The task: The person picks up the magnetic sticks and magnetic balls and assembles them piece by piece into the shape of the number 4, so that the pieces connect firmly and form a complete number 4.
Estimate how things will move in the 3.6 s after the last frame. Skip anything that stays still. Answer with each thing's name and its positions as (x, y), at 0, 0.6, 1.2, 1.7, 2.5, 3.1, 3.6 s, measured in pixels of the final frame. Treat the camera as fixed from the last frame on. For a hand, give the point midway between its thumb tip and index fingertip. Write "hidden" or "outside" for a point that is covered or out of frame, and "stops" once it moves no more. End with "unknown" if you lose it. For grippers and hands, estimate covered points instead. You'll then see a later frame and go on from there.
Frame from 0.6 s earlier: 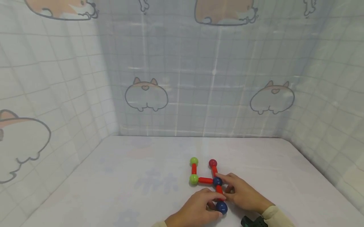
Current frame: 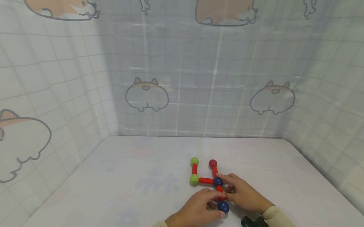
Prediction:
left hand: (221, 209) (215, 203) (192, 181) stops
right hand: (214, 187) (211, 184) (210, 182) (208, 180) (207, 178) stops

